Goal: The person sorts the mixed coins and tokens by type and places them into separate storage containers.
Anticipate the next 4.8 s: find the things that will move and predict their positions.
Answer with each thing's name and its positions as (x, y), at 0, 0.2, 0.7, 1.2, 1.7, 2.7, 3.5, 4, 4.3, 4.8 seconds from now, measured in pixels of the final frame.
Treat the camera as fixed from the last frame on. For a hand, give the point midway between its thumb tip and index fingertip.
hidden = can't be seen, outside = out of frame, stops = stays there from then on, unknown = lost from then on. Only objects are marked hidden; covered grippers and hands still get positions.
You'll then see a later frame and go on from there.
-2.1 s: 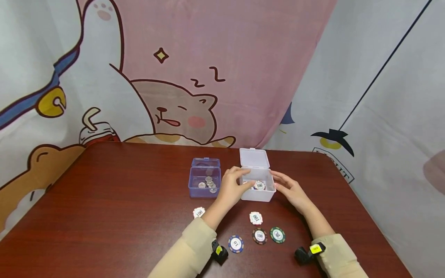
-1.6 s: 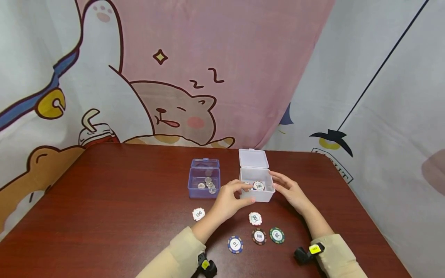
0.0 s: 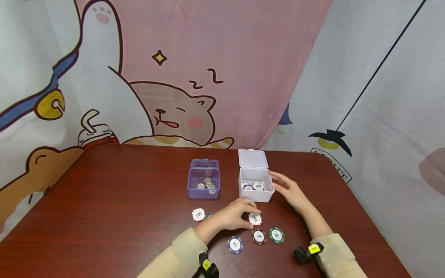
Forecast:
white 100 poker chip: (255, 219) (255, 219) (254, 221) (256, 220) (257, 212) (256, 182) (253, 177) (252, 182) stops
left hand: (262, 221) (263, 221) (262, 223) (264, 221) (265, 213) (264, 182) (260, 179) (260, 178) (260, 177) (263, 184)

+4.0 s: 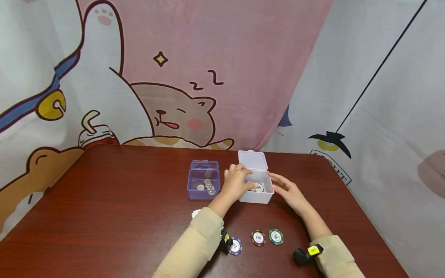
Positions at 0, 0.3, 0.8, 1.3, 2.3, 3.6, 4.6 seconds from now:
left hand: (260, 179) (260, 179) (263, 185) (267, 200) (268, 232) (265, 241) (267, 237)

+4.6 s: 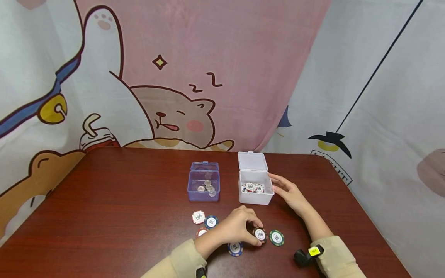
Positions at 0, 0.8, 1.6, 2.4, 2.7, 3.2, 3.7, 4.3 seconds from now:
black 100 poker chip: (260, 235) (260, 219) (258, 199) (255, 181) (255, 179) (252, 179) (251, 183) (250, 187)
left hand: (267, 238) (268, 221) (265, 202) (262, 183) (261, 181) (259, 181) (259, 180) (262, 186)

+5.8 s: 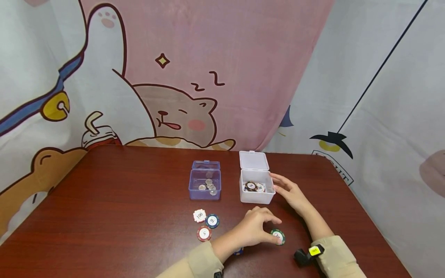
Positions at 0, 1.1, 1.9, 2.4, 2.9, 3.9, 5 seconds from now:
green 20 poker chip: (277, 236) (277, 237) (275, 228) (270, 218) (265, 205) (259, 181) (251, 178)
left hand: (288, 233) (287, 242) (284, 232) (279, 220) (275, 207) (268, 182) (260, 178)

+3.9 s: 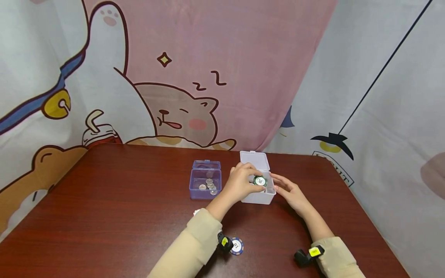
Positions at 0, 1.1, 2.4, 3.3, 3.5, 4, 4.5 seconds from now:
green 20 poker chip: (260, 181) (252, 178) (249, 184) stops
left hand: (269, 183) (261, 179) (257, 184) (254, 218) (253, 224) (250, 238) (247, 247)

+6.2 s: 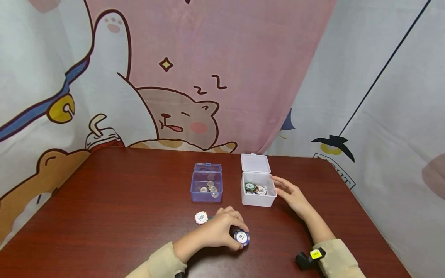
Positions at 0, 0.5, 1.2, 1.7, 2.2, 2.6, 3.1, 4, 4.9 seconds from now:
blue 10 poker chip: (241, 238) (247, 222) (253, 206) (253, 187) (253, 181) (254, 181) (254, 182) (250, 186) (250, 186)
left hand: (250, 241) (257, 225) (262, 208) (262, 190) (263, 182) (263, 182) (262, 182) (264, 181) (262, 197)

